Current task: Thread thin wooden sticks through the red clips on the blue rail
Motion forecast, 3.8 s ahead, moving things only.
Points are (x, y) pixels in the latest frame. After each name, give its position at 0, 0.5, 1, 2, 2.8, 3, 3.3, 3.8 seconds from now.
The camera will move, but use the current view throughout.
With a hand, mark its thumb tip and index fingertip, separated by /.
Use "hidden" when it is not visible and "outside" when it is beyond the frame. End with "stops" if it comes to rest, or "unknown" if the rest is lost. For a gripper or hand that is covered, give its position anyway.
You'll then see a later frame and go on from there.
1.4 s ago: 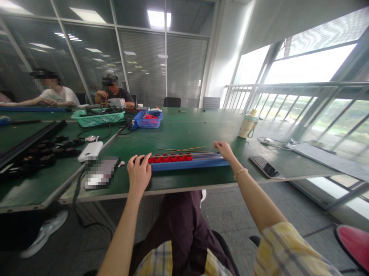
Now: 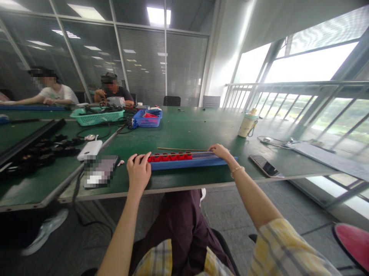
thin wooden stick: (179, 153) (180, 153) (180, 153) (181, 153) (185, 150) (189, 140) (187, 148) (187, 149)
right hand: (213, 150)/(208, 152) (213, 150)/(209, 152) (213, 150)/(209, 152) (210, 152)/(211, 155) (215, 143)/(215, 148) (218, 142)/(217, 146) (213, 143)/(214, 148) (207, 149)/(211, 151)

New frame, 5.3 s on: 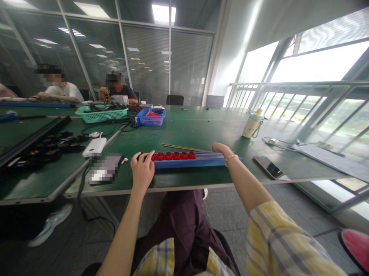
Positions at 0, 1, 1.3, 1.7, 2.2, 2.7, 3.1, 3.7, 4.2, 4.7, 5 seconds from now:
thin wooden stick: (188, 149) (187, 142) (192, 137) (183, 152) stops
thin wooden stick: (188, 148) (187, 141) (192, 135) (183, 149) (183, 150) (183, 150) (185, 148) (187, 147) (184, 151) stops
thin wooden stick: (188, 147) (187, 140) (191, 133) (183, 146) (183, 148) (183, 147) (186, 145) (188, 142) (185, 145) stops
right hand: (212, 154)/(212, 155) (212, 141)/(208, 142) (219, 142)/(215, 142) (217, 152)/(213, 154) (216, 152)/(211, 154) (216, 152)/(211, 154) (217, 151)/(213, 152) (222, 150)/(218, 151) (219, 151)/(215, 152) stops

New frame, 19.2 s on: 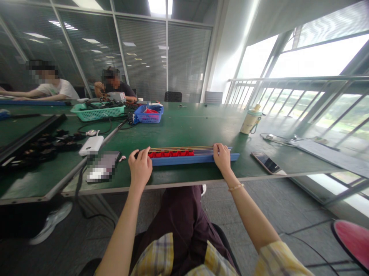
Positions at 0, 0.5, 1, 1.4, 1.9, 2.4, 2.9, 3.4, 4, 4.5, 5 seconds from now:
thin wooden stick: (182, 147) (183, 146) (183, 147) (185, 146) (193, 143) (190, 139) (189, 142) stops
right hand: (215, 146)/(213, 147) (217, 146)/(213, 143) (216, 146)/(214, 146) (219, 146)/(214, 145) (219, 146)/(215, 147) (216, 138)/(213, 140) (215, 143)/(210, 142) (216, 146)/(211, 147) (216, 141)/(210, 142) (212, 145)/(211, 148) (214, 142)/(214, 146)

